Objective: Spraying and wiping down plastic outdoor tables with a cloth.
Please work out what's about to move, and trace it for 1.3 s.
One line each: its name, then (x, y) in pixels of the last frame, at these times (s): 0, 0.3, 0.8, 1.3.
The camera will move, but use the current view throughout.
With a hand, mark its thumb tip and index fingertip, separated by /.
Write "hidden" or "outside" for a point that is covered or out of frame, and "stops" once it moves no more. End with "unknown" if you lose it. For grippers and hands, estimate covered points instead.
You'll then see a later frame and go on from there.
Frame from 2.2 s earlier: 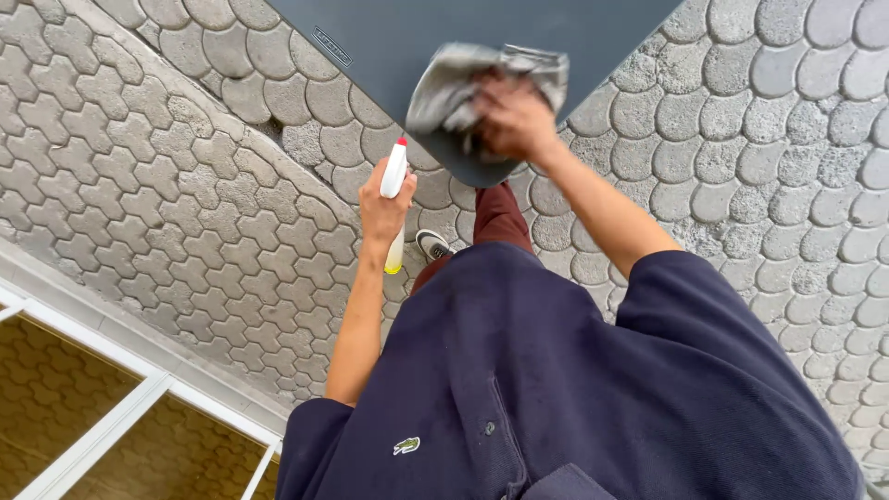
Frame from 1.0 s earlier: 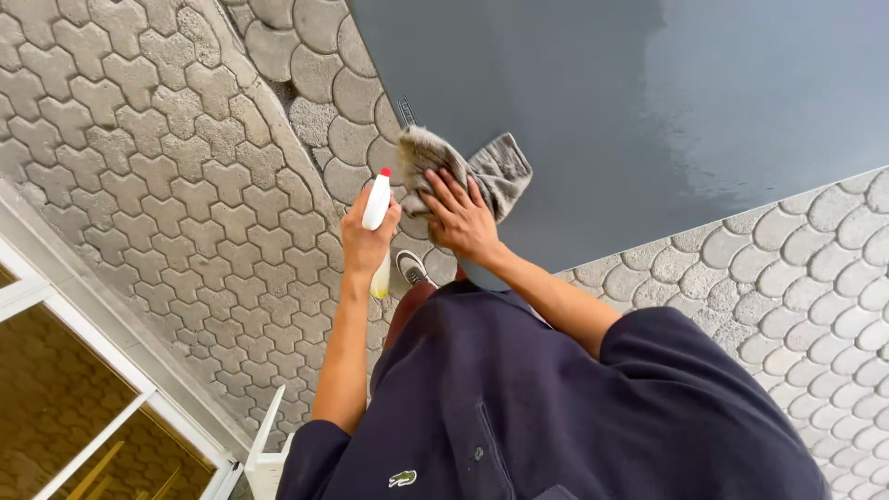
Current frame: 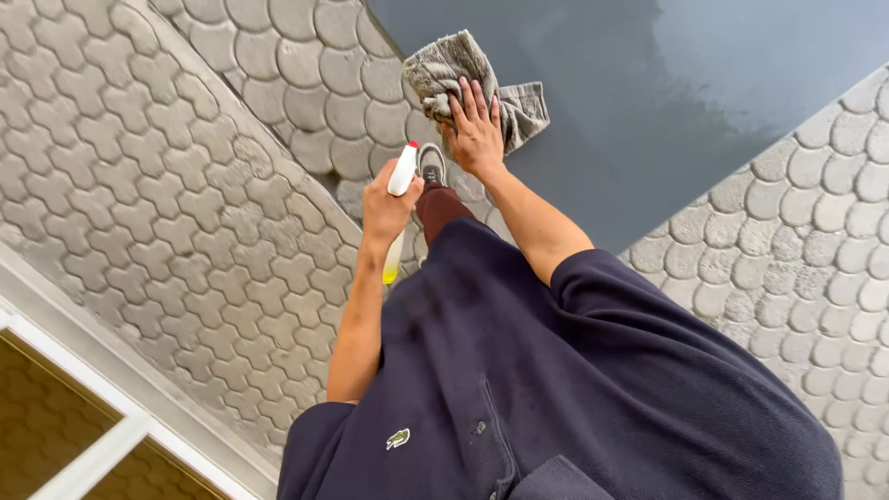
white spray bottle with red nozzle: (397, 206) (376, 135) (375, 74) outside
grey cleaning cloth: (469, 94) (471, 18) (481, 46) (509, 79)
left hand: (418, 183)/(413, 169) (401, 128)/(393, 106) (410, 69)/(411, 51) outside
right hand: (445, 125)/(453, 93) (438, 46)/(452, 13) (441, 51)/(458, 25) (475, 60)/(514, 63)

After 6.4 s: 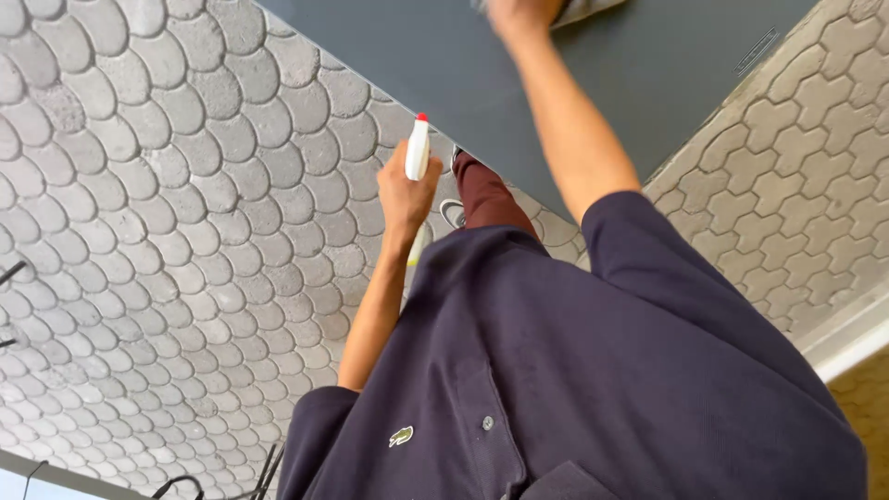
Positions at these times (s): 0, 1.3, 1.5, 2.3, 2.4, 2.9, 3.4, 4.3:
white spray bottle with red nozzle: (417, 183) (434, 218) (442, 215) (472, 228) (473, 242) (499, 234) (541, 194) outside
grey cleaning cloth: (563, 10) outside outside (396, 86) (400, 98) outside outside outside
left hand: (429, 164)/(424, 156) (440, 190)/(435, 187) (442, 186)/(437, 180) (471, 199)/(461, 193) (472, 214)/(460, 208) (501, 206)/(496, 204) (556, 162)/(550, 155) outside

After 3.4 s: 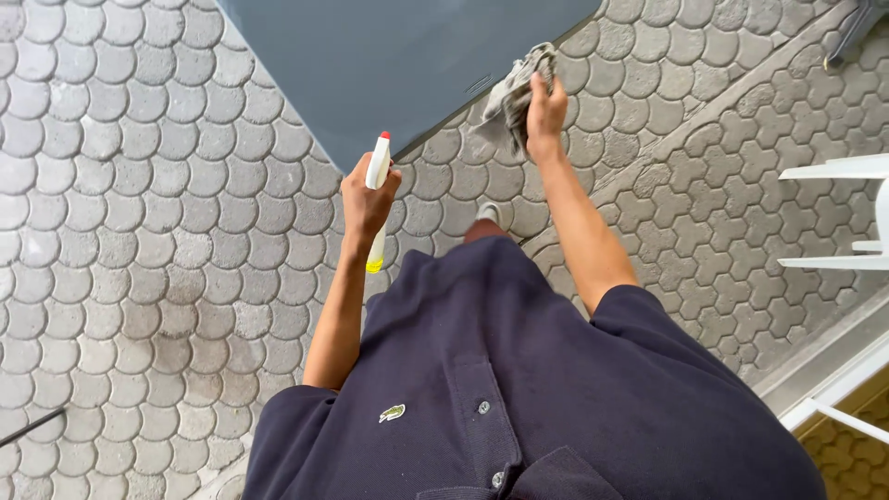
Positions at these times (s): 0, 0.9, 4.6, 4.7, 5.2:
white spray bottle with red nozzle: (376, 199) (466, 76) outside outside outside
grey cleaning cloth: (517, 100) (544, 20) outside (443, 35) outside
left hand: (393, 175)/(390, 168) (480, 37)/(469, 27) outside outside/(487, 2) outside
right hand: (539, 76)/(528, 77) outside (389, 16)/(372, 18) (482, 44)/(466, 50) (375, 9)/(375, 15)

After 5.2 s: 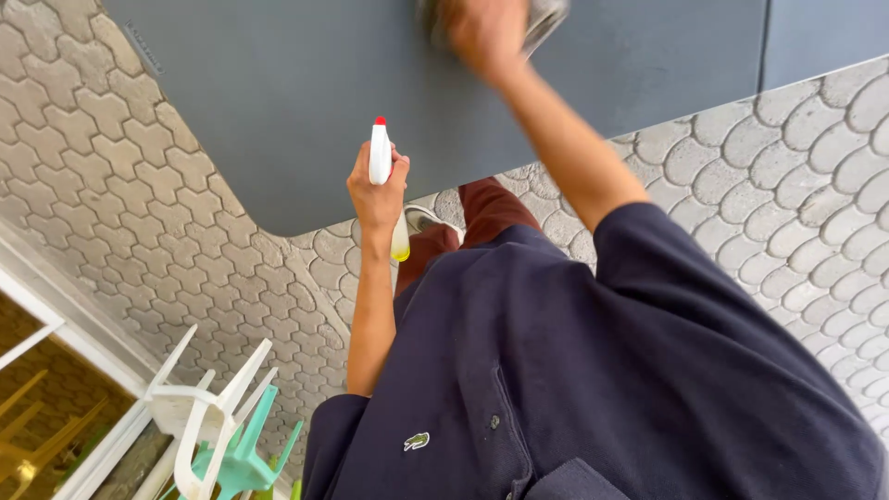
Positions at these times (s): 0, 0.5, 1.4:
white spray bottle with red nozzle: (388, 186) (415, 184) (477, 162)
grey cleaning cloth: (489, 21) (632, 31) (630, 24)
left hand: (401, 160)/(395, 153) (430, 159)/(427, 149) (501, 138)/(494, 124)
right hand: (463, 10)/(455, 8) outside/(614, 11) (629, 24)/outside

